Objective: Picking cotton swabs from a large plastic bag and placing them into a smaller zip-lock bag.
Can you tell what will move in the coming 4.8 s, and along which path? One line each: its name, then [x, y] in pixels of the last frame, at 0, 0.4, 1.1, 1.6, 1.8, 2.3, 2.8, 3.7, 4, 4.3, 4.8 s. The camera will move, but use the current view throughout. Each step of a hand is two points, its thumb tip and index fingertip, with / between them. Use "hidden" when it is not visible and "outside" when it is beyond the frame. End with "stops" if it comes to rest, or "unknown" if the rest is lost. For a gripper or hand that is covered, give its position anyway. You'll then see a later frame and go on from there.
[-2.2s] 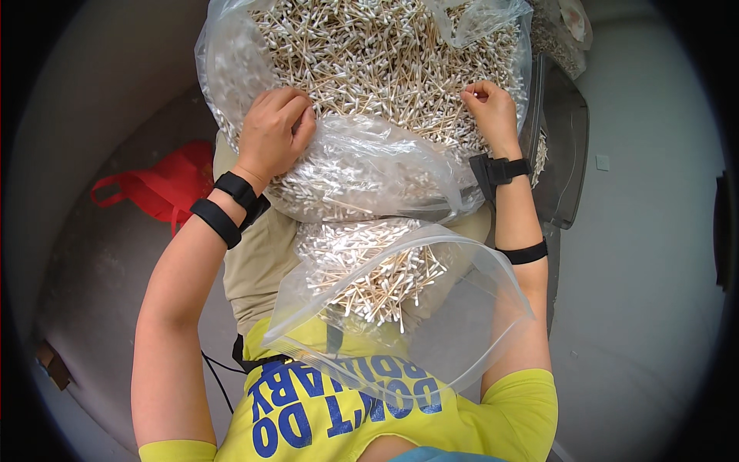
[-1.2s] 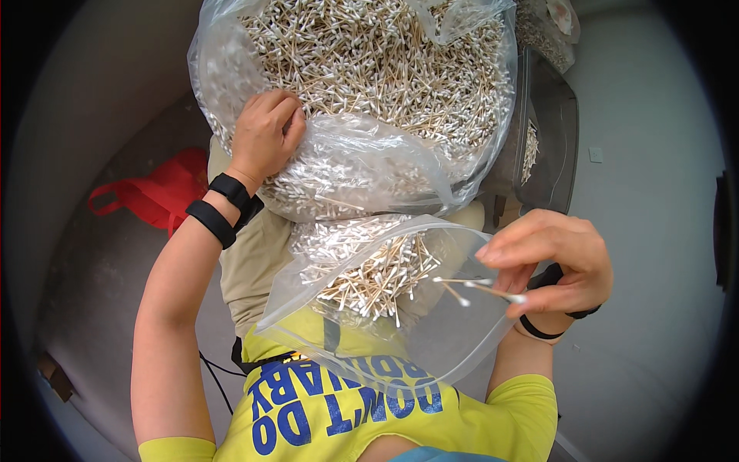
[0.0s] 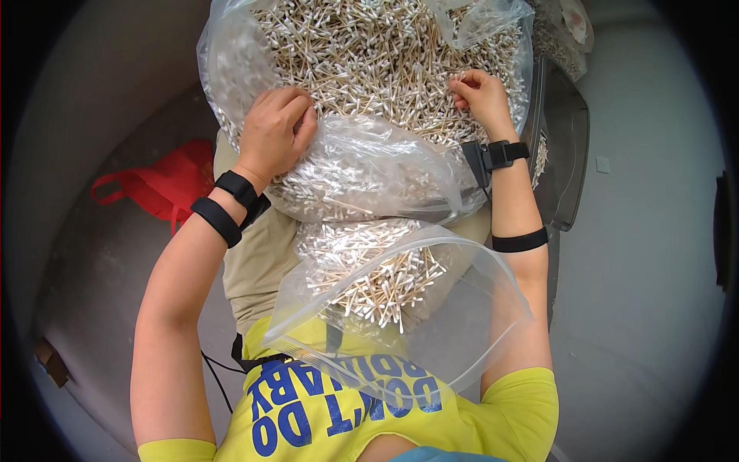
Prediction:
small bunch of cotton swabs: [455, 79] [519, 89] hidden hidden hidden hidden hidden hidden hidden hidden hidden
small bunch of cotton swabs: hidden hidden hidden hidden hidden [435, 93] [435, 92] [584, 219] hidden hidden hidden
right hand: [446, 87]/[451, 87] [528, 89]/[522, 85] [443, 92]/[443, 92] [427, 81]/[432, 87] [437, 89]/[440, 91] [421, 100]/[427, 102] [424, 100]/[428, 94] [597, 207]/[583, 186] [534, 177]/[523, 153] [403, 97]/[426, 92] [436, 98]/[439, 95]

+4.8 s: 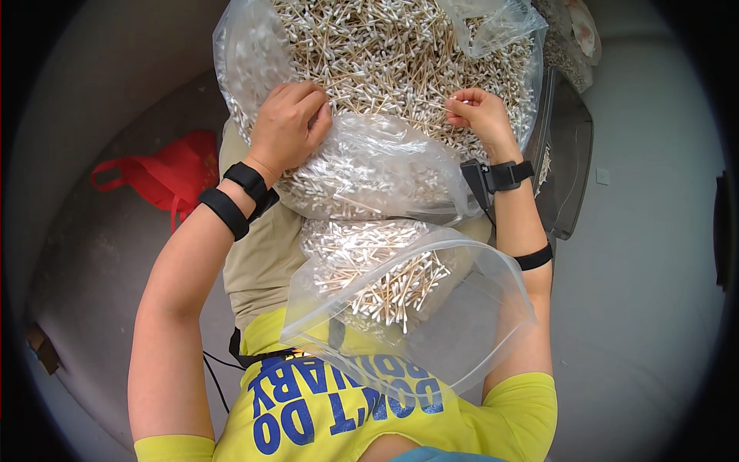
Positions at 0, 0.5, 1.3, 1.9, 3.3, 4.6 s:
small bunch of cotton swabs: [454, 103] [517, 111] hidden hidden hidden hidden
small bunch of cotton swabs: hidden hidden hidden [431, 130] [431, 302] hidden
right hand: [444, 101]/[448, 99] [523, 112]/[522, 105] [476, 137]/[473, 123] [432, 138]/[429, 127] [515, 328]/[507, 308] [435, 123]/[438, 120]

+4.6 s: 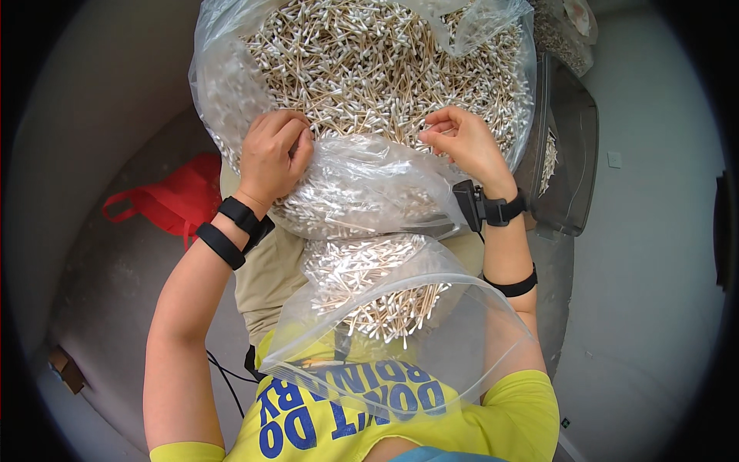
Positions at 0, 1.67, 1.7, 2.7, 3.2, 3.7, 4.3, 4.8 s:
small bunch of cotton swabs: hidden hidden hidden hidden hidden hidden [483, 90] [588, 271]
right hand: [429, 130]/[431, 126] [539, 113]/[532, 107] [548, 120]/[540, 112] [415, 136]/[423, 140] [440, 126]/[443, 130] [528, 120]/[531, 116] [480, 91]/[478, 91] [607, 266]/[590, 222]

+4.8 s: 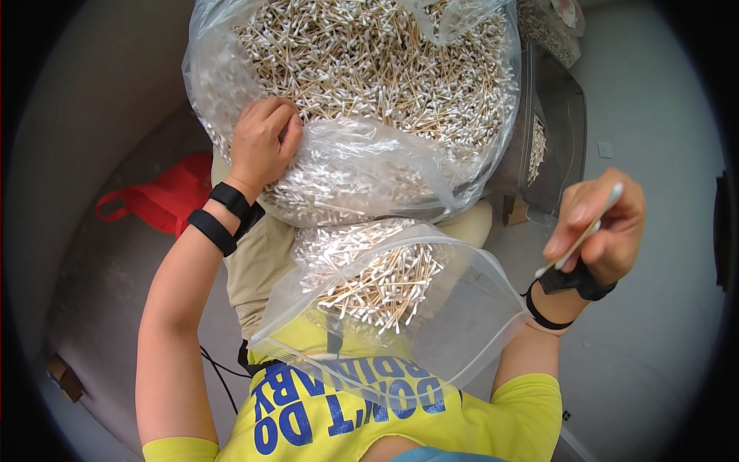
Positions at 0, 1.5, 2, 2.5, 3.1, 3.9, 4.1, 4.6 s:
small bunch of cotton swabs: hidden [476, 90] [539, 122] hidden hidden hidden hidden hidden
right hand: [599, 224]/[577, 184] [459, 86]/[460, 87] [546, 122]/[540, 115] [513, 175]/[503, 150] [424, 129]/[418, 119] [560, 123]/[559, 113] [487, 123]/[483, 114] [432, 86]/[438, 83]

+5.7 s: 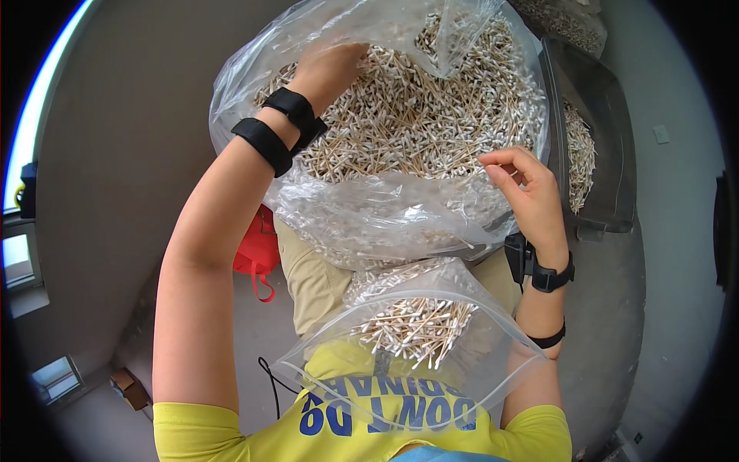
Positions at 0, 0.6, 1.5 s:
small bunch of cotton swabs: hidden [340, 48] [330, 59]
left hand: [356, 71]/[363, 54] [337, 50]/[335, 41] [316, 52]/[317, 48]
right hand: [491, 172]/[483, 165] [503, 210]/[514, 213] [518, 323]/[531, 300]

